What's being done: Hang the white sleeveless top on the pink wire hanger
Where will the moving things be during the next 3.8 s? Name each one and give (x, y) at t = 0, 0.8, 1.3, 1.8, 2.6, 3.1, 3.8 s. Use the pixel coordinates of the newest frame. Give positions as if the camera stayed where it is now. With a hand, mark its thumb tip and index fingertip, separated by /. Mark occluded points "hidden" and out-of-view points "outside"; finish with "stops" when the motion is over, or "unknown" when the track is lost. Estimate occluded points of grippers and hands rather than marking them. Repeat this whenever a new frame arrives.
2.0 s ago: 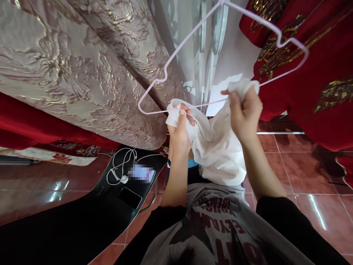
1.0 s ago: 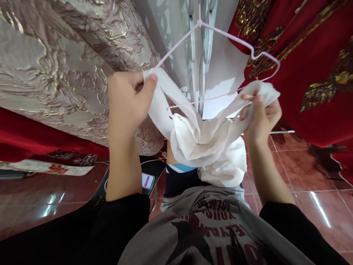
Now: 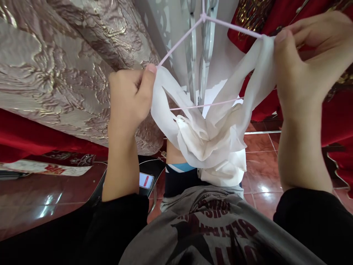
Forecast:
pink wire hanger: (205, 68) (206, 70) (203, 69) (204, 70) (198, 70) (195, 71) (202, 70)
white sleeveless top: (212, 136) (207, 138) (205, 138) (201, 135) (217, 137) (217, 137) (220, 136)
left hand: (151, 64)/(138, 97) (164, 112)/(155, 99) (176, 116)/(175, 117) (116, 93)/(115, 81) (169, 112)/(175, 115) (169, 112)/(174, 114) (174, 111)/(178, 116)
right hand: (284, 35)/(296, 61) (205, 112)/(199, 108) (201, 110)/(197, 111) (203, 110)/(199, 110) (261, 94)/(270, 82) (243, 85)/(249, 103) (264, 71)/(265, 85)

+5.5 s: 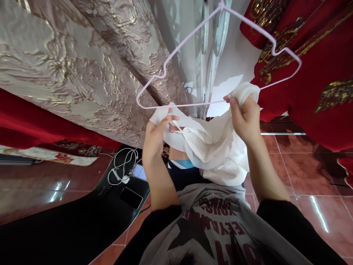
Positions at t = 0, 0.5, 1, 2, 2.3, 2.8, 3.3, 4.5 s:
pink wire hanger: (219, 60) (219, 61) (218, 61) (213, 61) (216, 60) (218, 64) (222, 65) (211, 63)
white sleeveless top: (215, 141) (208, 134) (213, 135) (214, 131) (215, 131) (212, 133) (215, 138) (222, 133)
left hand: (170, 113)/(171, 112) (151, 76)/(159, 83) (166, 71)/(160, 73) (156, 73)/(161, 82) (163, 75)/(169, 79) (187, 114)/(178, 111) (182, 114)/(179, 112) (170, 104)/(177, 111)
right hand: (232, 99)/(224, 101) (232, 102)/(223, 103) (253, 101)/(241, 98) (323, 12)/(298, 43) (220, 99)/(214, 93) (206, 106)/(205, 107) (209, 104)/(212, 107) (247, 97)/(272, 75)

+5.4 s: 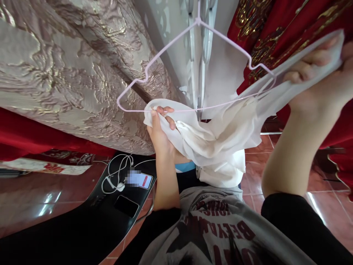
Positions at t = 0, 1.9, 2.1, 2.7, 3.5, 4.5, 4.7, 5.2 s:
pink wire hanger: (197, 71) (198, 70) (197, 67) (200, 67) (204, 69) (196, 67) (188, 68) (188, 71)
white sleeveless top: (218, 136) (208, 140) (214, 132) (204, 134) (204, 137) (200, 144) (207, 137) (209, 138)
left hand: (152, 107)/(161, 114) (138, 65)/(139, 91) (139, 62)/(148, 92) (155, 70)/(136, 94) (179, 117)/(171, 114) (150, 112)/(154, 108) (163, 105)/(172, 111) (164, 108)/(175, 112)
right hand: (331, 49)/(323, 47) (259, 82)/(268, 88) (282, 66)/(279, 68) (244, 91)/(238, 78) (201, 109)/(201, 109) (197, 111)/(196, 110) (218, 115)/(216, 104) (229, 94)/(229, 107)

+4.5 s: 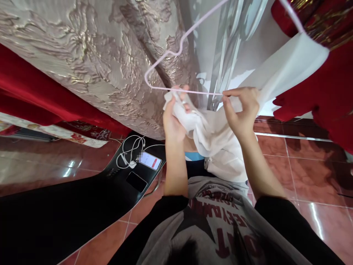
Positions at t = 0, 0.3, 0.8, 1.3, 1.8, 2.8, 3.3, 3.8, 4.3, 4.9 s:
pink wire hanger: (234, 44) (226, 44) (226, 47) (226, 46) (240, 48) (250, 41) (251, 41) (244, 45) (238, 49) (237, 49)
white sleeveless top: (220, 134) (230, 128) (233, 129) (241, 130) (230, 135) (227, 126) (241, 123) (232, 126) (225, 128) (225, 131)
left hand: (172, 94)/(177, 89) (189, 86)/(197, 95) (192, 88)/(199, 96) (192, 89)/(198, 97) (203, 104)/(203, 99) (187, 57)/(186, 74) (185, 63)/(176, 75) unknown
right hand: (223, 98)/(221, 97) (249, 104)/(251, 91) (269, 80)/(261, 98) unknown

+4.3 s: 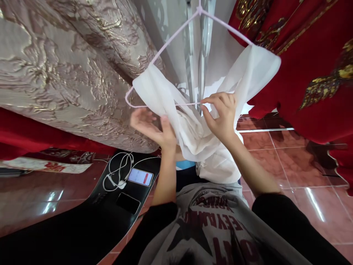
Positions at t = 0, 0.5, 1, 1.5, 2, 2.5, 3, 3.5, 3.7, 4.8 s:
pink wire hanger: (201, 63) (200, 63) (205, 63) (200, 62) (201, 63) (198, 63) (192, 62) (211, 63) (206, 63) (210, 63)
white sleeveless top: (205, 134) (204, 137) (203, 136) (207, 137) (214, 133) (214, 134) (215, 131) (212, 141) (213, 140) (199, 138)
left hand: (165, 116)/(144, 110) (172, 112)/(171, 111) (121, 109)/(115, 98) (169, 104)/(172, 104) (172, 105)/(174, 104) (170, 105)/(174, 105) (161, 100)/(165, 103) (170, 102)/(175, 104) (171, 103)/(175, 104) (154, 70)/(156, 80)
right hand: (203, 105)/(201, 104) (200, 104)/(202, 106) (202, 106)/(203, 107) (213, 106)/(213, 101) (234, 89)/(272, 67) (244, 84)/(257, 87) (286, 42)/(292, 50) (276, 70)/(257, 86) (266, 74)/(265, 69) (212, 102)/(211, 101)

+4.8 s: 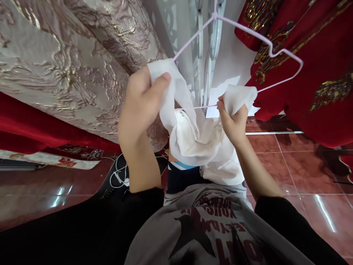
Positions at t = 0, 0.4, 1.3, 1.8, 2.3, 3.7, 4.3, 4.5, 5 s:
pink wire hanger: (218, 66) (208, 64) (212, 63) (219, 54) (221, 60) (226, 61) (223, 63) stops
white sleeveless top: (205, 138) (214, 138) (211, 133) (215, 133) (214, 138) stops
left hand: (166, 73)/(167, 83) (160, 76)/(145, 95) (162, 71)/(144, 90) (140, 165)/(127, 163) unknown
right hand: (219, 103)/(218, 102) (275, 91)/(283, 80) unknown

